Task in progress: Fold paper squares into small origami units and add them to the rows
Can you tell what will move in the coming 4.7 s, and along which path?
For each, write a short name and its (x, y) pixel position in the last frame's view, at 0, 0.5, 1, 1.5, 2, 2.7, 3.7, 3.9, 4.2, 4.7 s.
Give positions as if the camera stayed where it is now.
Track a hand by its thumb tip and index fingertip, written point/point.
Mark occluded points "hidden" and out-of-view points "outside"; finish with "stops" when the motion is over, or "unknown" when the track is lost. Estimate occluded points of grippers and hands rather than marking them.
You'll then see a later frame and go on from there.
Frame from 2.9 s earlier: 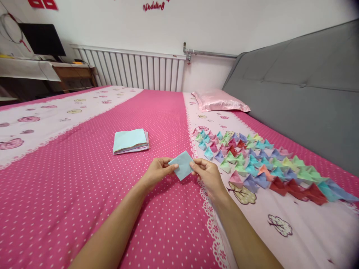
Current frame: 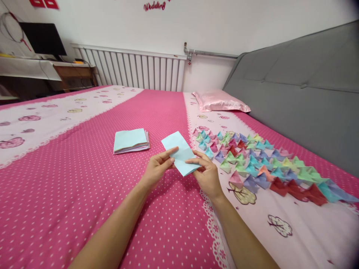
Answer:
light blue folded origami paper: (181, 153) (180, 151) (180, 152) (186, 154) (190, 166) (186, 169) (188, 172) (188, 164) (187, 161) (194, 164)
left hand: (176, 159)/(178, 148) (180, 164)/(179, 150) (179, 162)/(178, 148) (182, 162)/(179, 151) (187, 170)/(185, 172) (184, 166)/(183, 165) (184, 165)/(181, 164) (182, 159)/(178, 161) (180, 159)/(177, 162) (187, 173)/(182, 178)
right hand: (190, 166)/(186, 161) (190, 161)/(188, 163) (186, 165)/(188, 158) (187, 165)/(187, 164) (197, 158)/(198, 153) (192, 167)/(193, 160) (194, 164)/(195, 161) (186, 168)/(185, 159) (184, 171)/(187, 155) (188, 166)/(188, 166)

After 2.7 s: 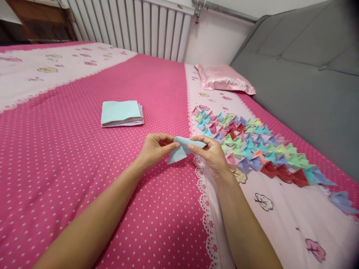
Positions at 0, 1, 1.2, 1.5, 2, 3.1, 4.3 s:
light blue folded origami paper: (182, 148) (184, 151) (185, 143) (185, 140) (191, 143) (190, 153) (180, 134)
left hand: (181, 145)/(180, 144) (181, 144)/(177, 143) (179, 137)/(174, 139) (177, 137)/(173, 140) (183, 152)/(176, 157) (185, 161)/(180, 166) (180, 145)/(179, 149)
right hand: (190, 147)/(191, 139) (192, 143)/(193, 140) (183, 147)/(182, 137) (181, 150)/(185, 133) (185, 145)/(184, 145) (203, 134)/(199, 129) (189, 144)/(192, 138)

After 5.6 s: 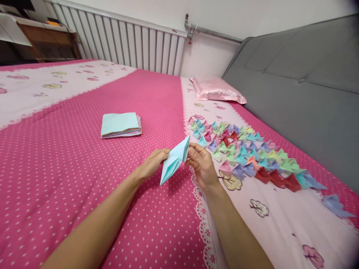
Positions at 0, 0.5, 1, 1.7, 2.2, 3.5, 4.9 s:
light blue folded origami paper: (176, 158) (175, 159) (176, 158) (181, 163) (183, 162) (179, 161) (175, 158)
left hand: (169, 158)/(169, 163) (169, 158)/(175, 163) (169, 156)/(172, 162) (172, 158)/(173, 165) (174, 158)/(173, 166) (176, 161)/(187, 155) (175, 157)/(176, 149)
right hand: (189, 149)/(185, 145) (185, 152)/(184, 146) (185, 153)/(183, 148) (178, 160)/(176, 149) (175, 161)/(175, 151) (182, 158)/(181, 145) (180, 157)/(179, 153)

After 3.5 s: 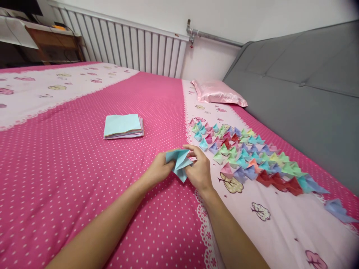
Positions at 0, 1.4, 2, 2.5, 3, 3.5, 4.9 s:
light blue folded origami paper: (181, 162) (177, 159) (178, 160) (176, 158) (173, 156) (176, 156) (178, 157)
left hand: (178, 163)/(189, 156) (177, 158)/(178, 151) (177, 158)/(181, 154) (174, 157)/(176, 152) (170, 155)/(174, 150) (170, 153)/(177, 150) (176, 151)/(177, 143)
right hand: (184, 160)/(183, 146) (182, 159)/(180, 154) (181, 158)/(181, 153) (186, 155)/(184, 153) (185, 160)/(181, 151) (185, 159)/(181, 152) (190, 149)/(190, 145)

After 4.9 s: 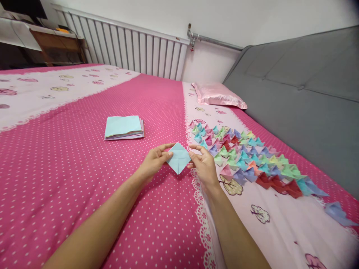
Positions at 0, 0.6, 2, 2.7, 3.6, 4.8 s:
light blue folded origami paper: (178, 158) (181, 166) (179, 148) (181, 155) (179, 158) (179, 170)
left hand: (176, 153)/(178, 144) (180, 164)/(179, 159) (173, 159)/(177, 143) (169, 156)/(181, 151) (178, 154)/(177, 139) (177, 161)/(175, 167)
right hand: (190, 151)/(190, 147) (185, 157)/(187, 156) (196, 152)/(195, 143) (188, 158)/(183, 152) (186, 155)/(194, 150) (188, 154)/(186, 150)

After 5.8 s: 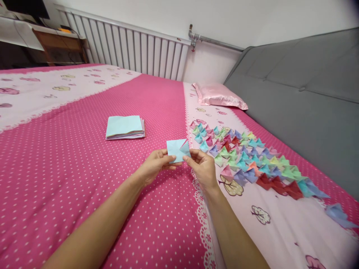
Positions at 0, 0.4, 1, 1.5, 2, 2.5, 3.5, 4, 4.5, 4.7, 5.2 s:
light blue folded origami paper: (178, 150) (175, 148) (175, 148) (176, 147) (179, 151) (180, 149) (183, 154) (186, 161) (186, 168) (184, 156) (177, 149)
left hand: (178, 157)/(181, 154) (178, 155)/(182, 154) (180, 158)/(181, 156) (178, 156)/(181, 155) (184, 160)/(181, 152) (183, 159)/(184, 152) (184, 158)/(181, 157) (184, 162)/(182, 165) (185, 166)/(182, 169) (181, 157)/(180, 161) (175, 149)/(175, 152)
right hand: (185, 157)/(186, 151) (186, 160)/(180, 152) (185, 156)/(188, 152) (185, 155)/(184, 151) (184, 156)/(183, 146) (184, 155)/(186, 143) (186, 154)/(184, 152) (188, 153)/(186, 152) (191, 152)/(189, 154) (192, 150)/(184, 147) (185, 156)/(182, 148)

